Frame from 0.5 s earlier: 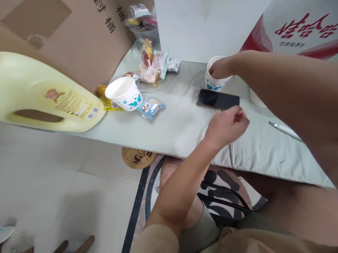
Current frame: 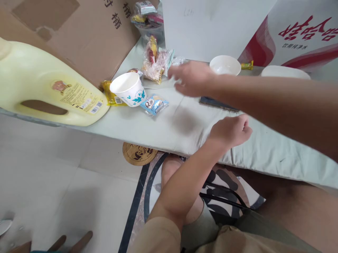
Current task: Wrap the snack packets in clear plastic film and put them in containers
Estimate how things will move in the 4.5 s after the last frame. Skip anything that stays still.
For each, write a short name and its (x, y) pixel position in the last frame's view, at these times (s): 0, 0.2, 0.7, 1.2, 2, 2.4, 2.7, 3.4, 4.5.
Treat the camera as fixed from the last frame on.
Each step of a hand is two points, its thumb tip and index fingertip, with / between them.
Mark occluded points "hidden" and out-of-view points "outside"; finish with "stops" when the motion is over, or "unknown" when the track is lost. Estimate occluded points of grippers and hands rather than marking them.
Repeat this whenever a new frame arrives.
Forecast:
blue snack packet: (155, 105) (151, 107) (257, 87) (267, 111) (248, 117) (247, 117) (250, 124) (248, 129) (253, 121)
clear plastic film: (156, 106) (152, 108) (262, 79) (270, 108) (251, 118) (250, 119) (252, 125) (239, 116) (242, 118)
white utility knife: (287, 133) (287, 133) (287, 133) (287, 133) (254, 128) (273, 125) (273, 121) (283, 132) (283, 132)
right hand: (178, 86)/(170, 80) (163, 117)/(149, 108) (251, 94)/(250, 85) (268, 128)/(265, 121) (275, 131)/(258, 127) (287, 129)/(275, 125) (277, 130)/(268, 121) (265, 132)/(261, 120) (281, 126)/(269, 123)

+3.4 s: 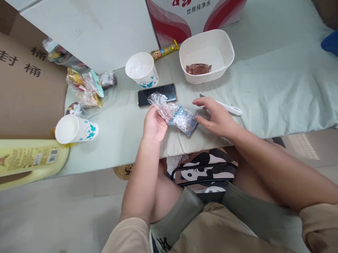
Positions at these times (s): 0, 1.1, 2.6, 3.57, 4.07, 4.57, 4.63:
blue snack packet: (183, 120) (187, 110) (175, 120) (207, 105) (216, 61) (222, 62) (222, 62)
clear plastic film: (170, 112) (178, 111) (170, 136) (175, 135) (177, 135) (181, 136) (180, 136)
left hand: (157, 100)/(159, 106) (158, 113)/(158, 111) (155, 119)/(157, 120) (149, 116)/(151, 116) (154, 115)/(156, 118) (158, 117)/(158, 119) (158, 117)/(159, 119)
right hand: (197, 117)/(189, 108) (211, 104)/(203, 104) (186, 132)/(181, 129) (210, 109)/(197, 94) (209, 54)/(222, 57) (199, 35)/(207, 44) (202, 39)/(205, 45)

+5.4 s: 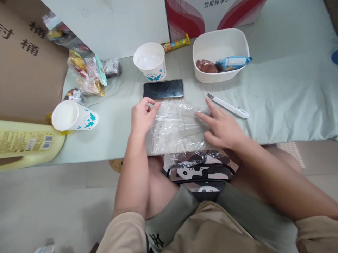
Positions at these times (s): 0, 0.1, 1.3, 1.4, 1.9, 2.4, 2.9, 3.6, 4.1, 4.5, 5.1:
clear plastic film: (180, 129) (182, 129) (181, 144) (181, 146) (175, 139) (175, 128) (184, 124) (182, 127) (183, 114) (195, 145) (196, 122)
left hand: (158, 104)/(155, 108) (162, 103)/(158, 108) (170, 134)/(150, 127) (171, 132)/(150, 125) (158, 122)/(148, 114) (152, 110)/(144, 98) (168, 132)/(168, 119) (150, 109)/(146, 112) (141, 94)/(140, 102) (174, 106)/(172, 112) (177, 104)/(174, 96)
right hand: (205, 130)/(196, 114) (208, 122)/(202, 108) (207, 127)/(200, 129) (207, 129)/(199, 133) (212, 126)/(197, 112) (213, 125)/(196, 117) (207, 122)/(203, 117) (215, 118)/(216, 105) (214, 113)/(215, 97) (214, 120)/(210, 113) (197, 116)/(202, 118)

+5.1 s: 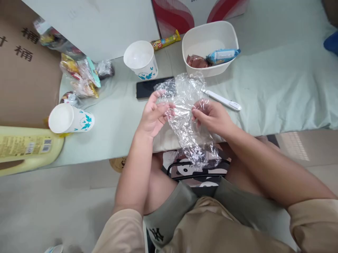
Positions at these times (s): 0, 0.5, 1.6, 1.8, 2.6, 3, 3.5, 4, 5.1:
clear plastic film: (187, 118) (181, 109) (179, 113) (179, 116) (183, 104) (183, 111) (186, 98) (179, 105) hidden
left hand: (167, 101)/(165, 94) (172, 102)/(173, 103) (171, 114)/(163, 100) (171, 112)/(159, 95) (170, 105)/(169, 99) (173, 112)/(166, 102) (191, 115)/(188, 97) (179, 99)/(171, 94) unknown
right hand: (188, 112)/(193, 114) (191, 110)/(192, 109) (198, 109)/(196, 107) (199, 106)/(197, 98) (191, 105)/(193, 102) (194, 109)/(202, 94) (191, 111)/(192, 113) (189, 107)/(190, 97) (188, 107)/(181, 108)

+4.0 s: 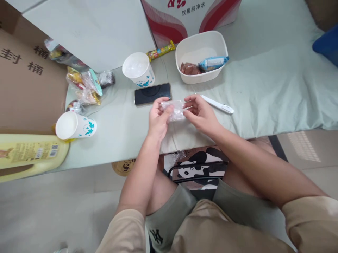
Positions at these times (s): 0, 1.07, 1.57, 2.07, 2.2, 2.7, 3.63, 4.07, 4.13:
clear plastic film: (175, 110) hidden outside (294, 27) (289, 31) (289, 31) hidden hidden hidden
white paper cup with teal leaves: (138, 70) hidden outside (288, 32) (285, 36) (285, 36) hidden hidden hidden
white paper cup with teal leaves: (76, 126) (76, 126) (76, 126) (76, 126) (76, 126) (76, 126) (76, 126) (75, 117) (80, 98)
right hand: (183, 113)/(184, 103) (182, 112)/(176, 113) (207, 90)/(201, 91) (236, 79)/(233, 82) (241, 80)/(235, 81) (263, 68)/(263, 72) (158, 108)/(158, 107) (85, 120)/(93, 125) (93, 108)/(100, 113)

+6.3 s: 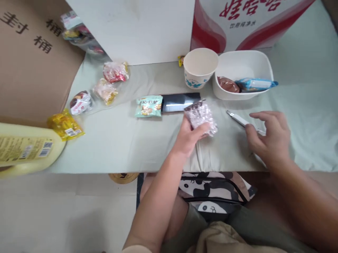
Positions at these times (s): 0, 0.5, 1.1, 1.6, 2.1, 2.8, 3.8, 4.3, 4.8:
white utility knife: (244, 123) (251, 120) (237, 133) (257, 119) (255, 116) stops
dark brown snack packet: (200, 117) (205, 113) (212, 116) (217, 121) (220, 132) (216, 134) (222, 126) (224, 127) (226, 125)
clear plastic film: (202, 119) (208, 116) (217, 117) (219, 122) (219, 130) (210, 129) (219, 126) (220, 127) (214, 120)
left hand: (210, 122)/(201, 112) (214, 118)/(199, 107) (220, 125)/(202, 109) (217, 133)/(208, 115) (217, 137)/(216, 130) (202, 113)/(191, 115) (186, 116)/(181, 116) (194, 123)/(194, 120) (199, 123)/(193, 124)
right hand: (246, 125)/(242, 114) (253, 124)/(242, 122) (237, 136)/(230, 142) (255, 124)/(248, 116) (228, 142)/(221, 131) (227, 141)/(219, 131) (255, 131)/(247, 132) (257, 130)/(253, 123) (249, 130)/(243, 130)

